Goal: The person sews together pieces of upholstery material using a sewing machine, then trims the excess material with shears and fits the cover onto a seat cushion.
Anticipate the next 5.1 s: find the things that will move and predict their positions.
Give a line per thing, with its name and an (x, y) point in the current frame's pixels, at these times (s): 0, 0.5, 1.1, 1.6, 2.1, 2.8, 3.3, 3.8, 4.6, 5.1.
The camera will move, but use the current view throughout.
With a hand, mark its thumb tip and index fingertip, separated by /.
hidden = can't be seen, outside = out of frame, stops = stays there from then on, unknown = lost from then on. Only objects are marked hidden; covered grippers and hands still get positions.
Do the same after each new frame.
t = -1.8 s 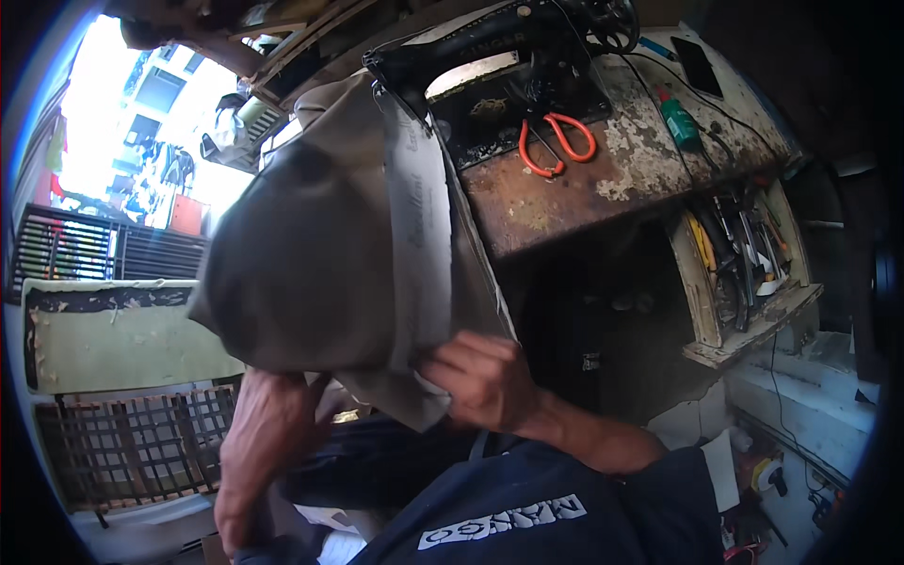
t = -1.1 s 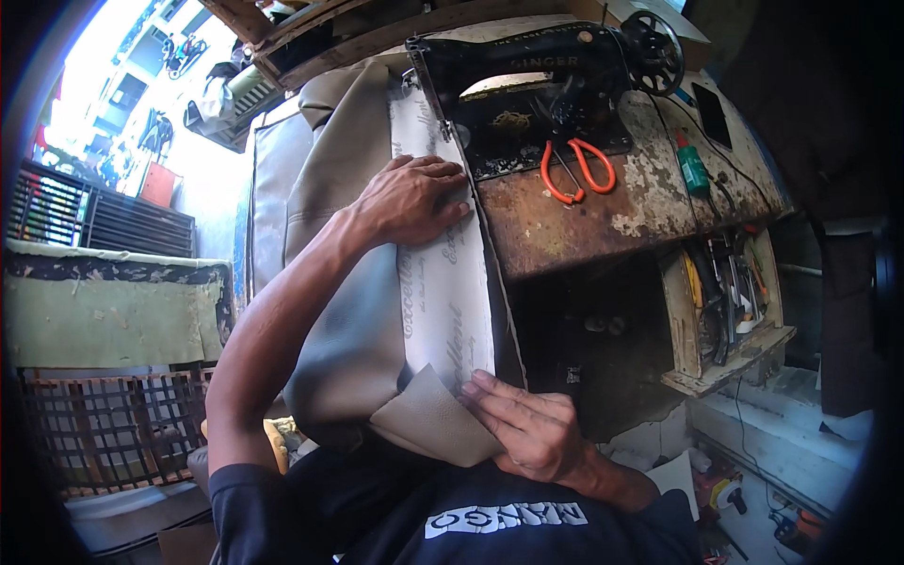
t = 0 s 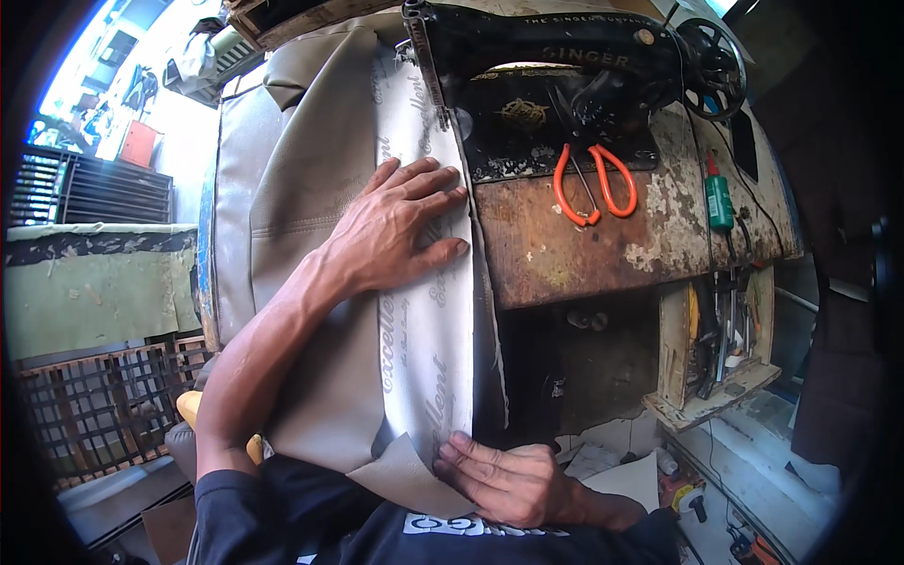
taupe vinyl seat cover with white backing: (360, 275) (352, 277) (371, 244) (363, 233) (370, 227) (363, 223) (364, 223) (365, 224) (354, 237) (358, 237)
black sewing machine handwheel: (709, 69) (709, 69) (709, 69) (709, 69) (709, 69) (720, 82) (720, 78) (697, 52) stops
left hand: (455, 248)/(458, 189) (457, 245)/(462, 197) (447, 205)/(451, 163) (446, 220)/(450, 175) (451, 217)/(457, 171) (451, 221)/(455, 172) (451, 223)/(456, 173) (450, 216)/(455, 162) (448, 221)/(447, 160) (454, 239)/(452, 178)
right hand: (473, 488)/(448, 463) (480, 479)/(450, 449) (510, 119)/(498, 122) (469, 57)/(452, 40) (487, 92)/(490, 77) (699, 19)/(698, 35) (760, 67)/(750, 63) (481, 290)/(500, 303) (484, 306)/(504, 325) (516, 299)/(528, 303)

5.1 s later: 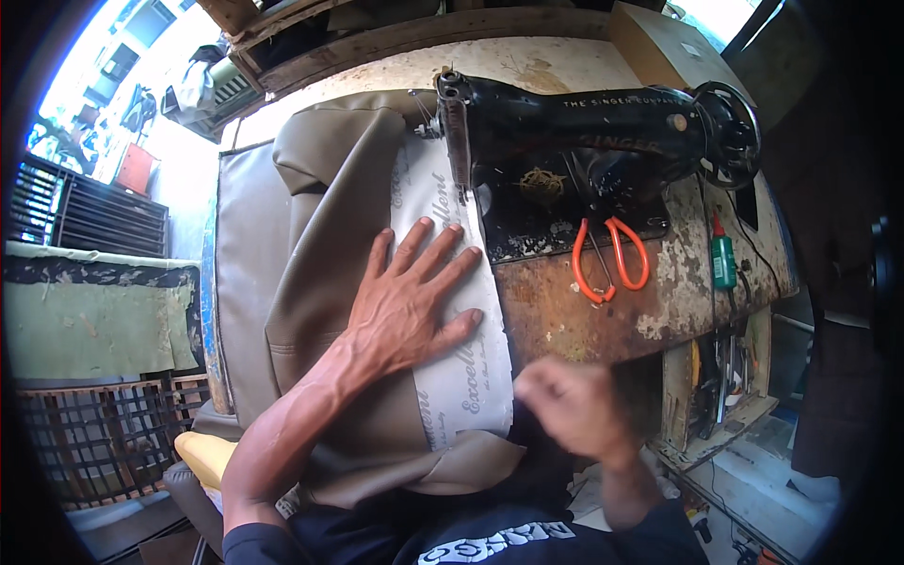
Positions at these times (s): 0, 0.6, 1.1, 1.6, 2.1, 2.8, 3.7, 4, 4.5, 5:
taupe vinyl seat cover with white backing: (374, 311) (377, 310) (375, 311) (374, 316) (376, 329) (372, 322) (365, 337) (368, 340) (372, 338) (367, 330)
left hand: (473, 313)/(470, 249) (473, 312)/(471, 247) (473, 308)/(470, 243) (469, 307)/(465, 241) (477, 309)/(481, 253) (468, 315)/(477, 260) (469, 338)/(484, 300) (468, 356)/(483, 311) (469, 370)/(487, 318) (476, 380)/(490, 327)
right hand: (537, 375)/(547, 377) (750, 99)/(734, 103) (657, 174)/(643, 165) (510, 300)/(524, 307) (490, 417)/(494, 409) (537, 367)/(550, 373) (443, 440)/(451, 436) (456, 454)/(464, 457) (477, 451)/(486, 453) (525, 216)/(523, 227)

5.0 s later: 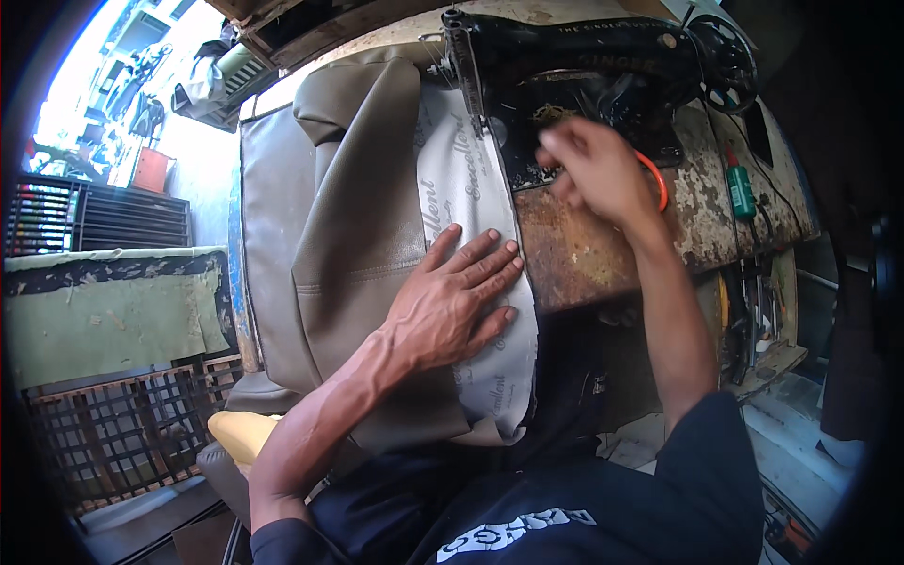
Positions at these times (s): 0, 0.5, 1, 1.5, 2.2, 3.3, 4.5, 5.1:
taupe vinyl seat cover with white backing: (395, 268) (394, 260) (395, 251) (391, 234) (383, 208) (386, 175) (391, 205) (393, 204)
left hand: (506, 312)/(516, 259) (505, 315)/(516, 263) (507, 304)/(518, 253) (495, 272)/(506, 222) (481, 234)/(496, 187) (478, 179)/(503, 146) (476, 207)/(491, 169) (481, 237)/(500, 195)
right hand: (540, 150)/(540, 163) (455, 66)/(453, 55) (454, 63)/(458, 56) (447, 59)/(452, 53) (440, 52)/(448, 48) (459, 22)/(465, 27) (510, 376)/(521, 358) (498, 62)/(485, 66)

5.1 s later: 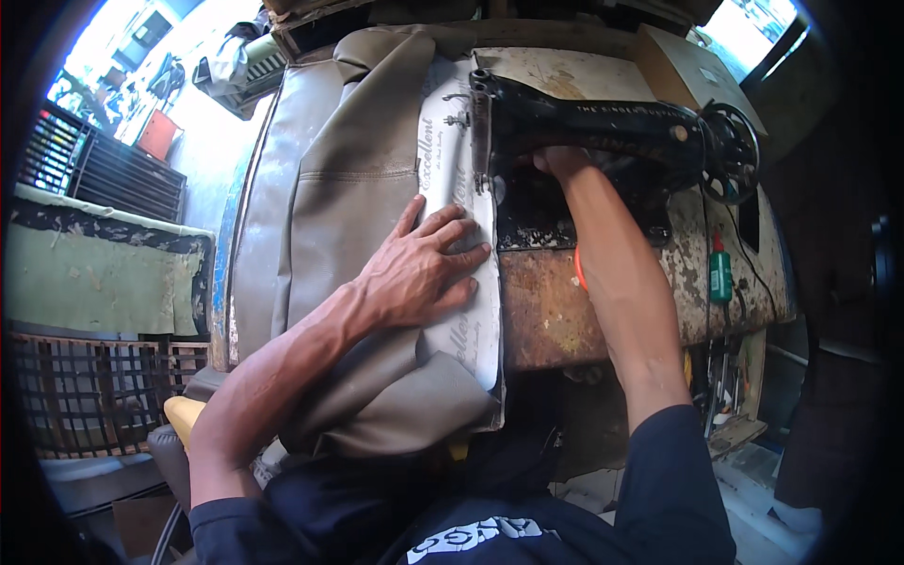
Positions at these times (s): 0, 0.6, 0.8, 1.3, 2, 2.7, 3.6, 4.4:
taupe vinyl seat cover with white backing: (381, 240) (381, 236) (374, 227) (373, 211) (382, 198) (385, 209) (389, 219) (396, 199)
left hand: (459, 288)/(484, 250) (468, 279)/(487, 245) (466, 266)/(485, 233) (464, 237)/(485, 210) (472, 238)/(466, 218) (449, 335)/(454, 316) (459, 340)/(471, 318) (456, 339)/(491, 266)
right hand: (508, 117)/(495, 117) (523, 107)/(490, 89) (495, 144)/(462, 97) (482, 119)/(476, 106) (499, 144)/(502, 130) (496, 348)/(495, 323) (506, 344)/(490, 323) (475, 345)/(488, 335)

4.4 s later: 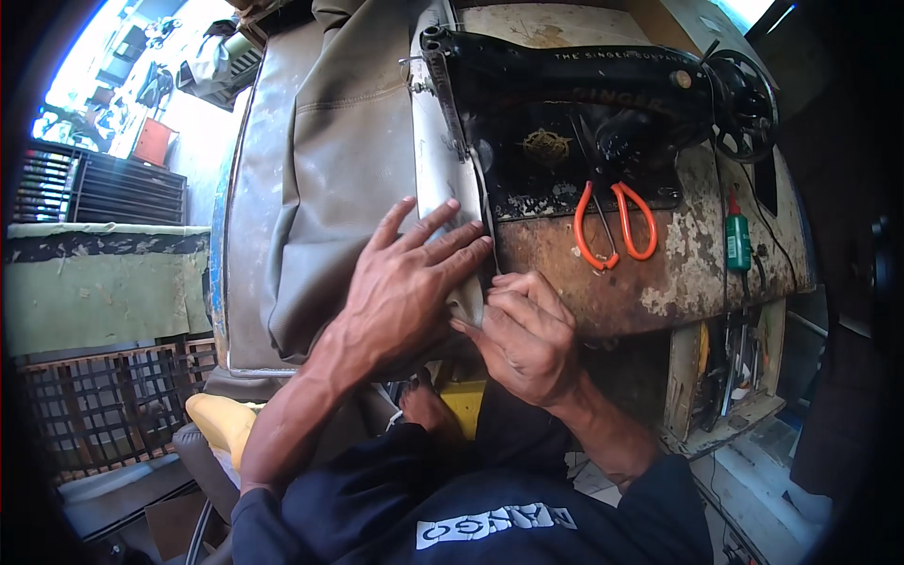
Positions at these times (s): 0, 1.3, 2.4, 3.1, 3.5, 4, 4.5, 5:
taupe vinyl seat cover with white backing: (374, 177) (369, 166) (378, 179) (378, 179) (375, 168) (374, 149) (374, 146) (367, 135)
left hand: (453, 318)/(484, 239) (453, 277)/(479, 239) (491, 300)/(489, 245) (475, 273)/(480, 241) (471, 256)/(483, 218) (472, 230)/(475, 206) (472, 213)/(471, 204) (467, 203)/(466, 195)
right hand: (470, 325)/(481, 315) (463, 332)/(473, 302) (500, 61)/(487, 55) (461, 74)/(466, 70) (456, 78)/(463, 75) (446, 54)/(461, 60) (453, 43)/(465, 53) (441, 37)/(454, 47)

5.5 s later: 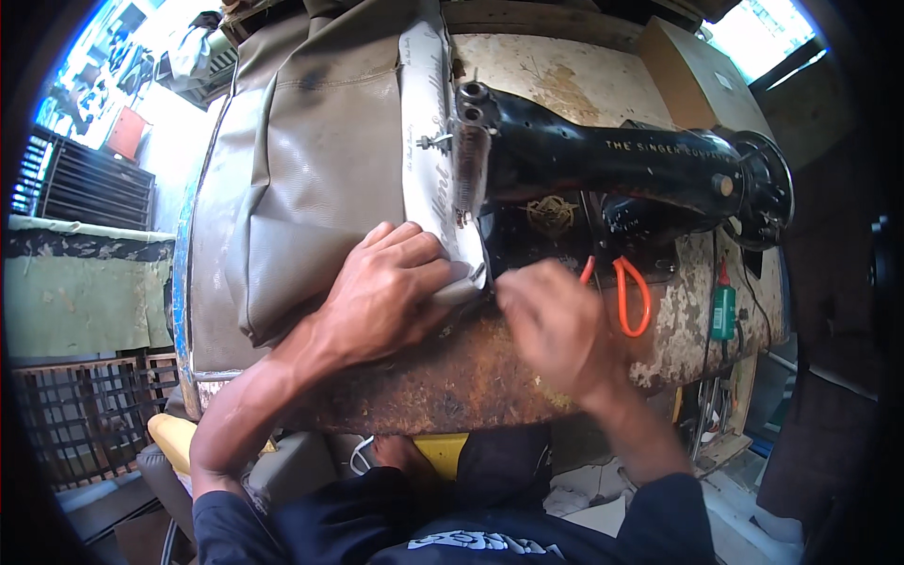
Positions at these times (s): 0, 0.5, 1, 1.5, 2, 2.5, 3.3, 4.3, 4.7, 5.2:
taupe vinyl seat cover with white backing: (346, 158) (345, 169) (348, 178) (346, 185) (348, 187) (346, 167) (348, 149) (358, 139) (342, 162) (339, 171)
left hand: (442, 309)/(459, 275) (427, 322)/(461, 297) (429, 331)/(460, 310) (421, 337)/(454, 317) (439, 346)/(461, 321) (434, 341)/(460, 317) (441, 335)/(463, 302) (383, 21)/outside (381, 75)/(374, 17) (422, 68)/(399, 26)
right hand: (508, 301)/(507, 286) (461, 374)/(454, 338) (454, 377)/(450, 347) (453, 376)/(451, 345) (512, 336)/(505, 308) (499, 315)/(485, 297) (496, 314)/(483, 297) (489, 346)/(487, 335) (494, 346)/(494, 335) (503, 339)/(502, 329)

